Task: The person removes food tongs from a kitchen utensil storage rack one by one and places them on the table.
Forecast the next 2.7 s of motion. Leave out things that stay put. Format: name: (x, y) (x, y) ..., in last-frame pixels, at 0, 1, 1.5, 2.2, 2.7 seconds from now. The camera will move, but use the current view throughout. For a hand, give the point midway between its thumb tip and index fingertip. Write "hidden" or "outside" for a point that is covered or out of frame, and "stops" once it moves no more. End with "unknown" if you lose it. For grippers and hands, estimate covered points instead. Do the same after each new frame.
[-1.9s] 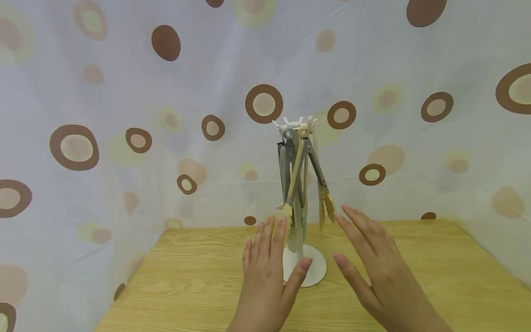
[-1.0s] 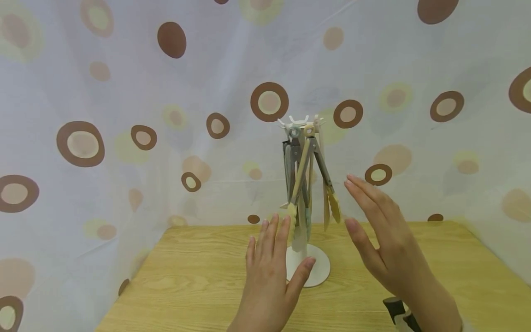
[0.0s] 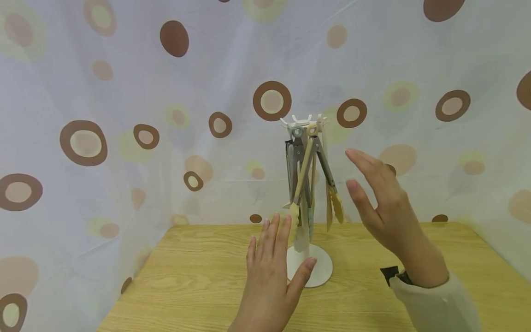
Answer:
right hand: (352, 172) (339, 144) (332, 131) (317, 122) (315, 121)

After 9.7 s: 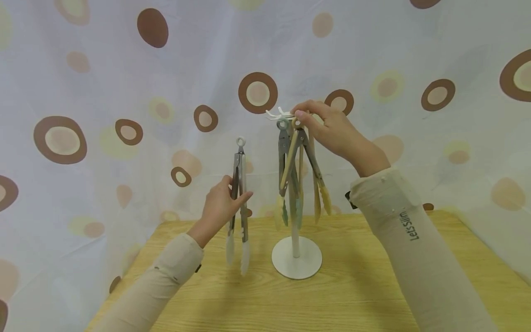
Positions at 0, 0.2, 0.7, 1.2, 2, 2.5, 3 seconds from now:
steel tongs with white tips: (240, 200) (238, 203) (237, 215) (239, 227) (244, 249) (248, 259) (249, 265)
left hand: (252, 190) (250, 192) (249, 199) (252, 210) (258, 226) (262, 234) (263, 238)

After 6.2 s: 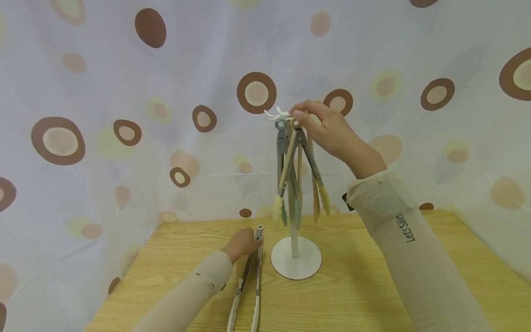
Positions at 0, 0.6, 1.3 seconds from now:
left hand: (264, 241) (273, 188) (288, 172)

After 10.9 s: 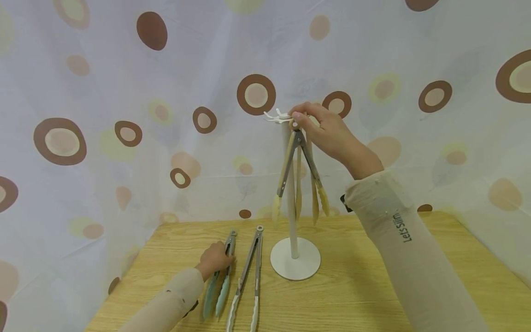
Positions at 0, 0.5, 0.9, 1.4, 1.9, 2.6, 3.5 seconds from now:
left hand: (238, 252) (240, 252) (239, 251) (246, 221) (268, 180) (296, 169) (292, 178)

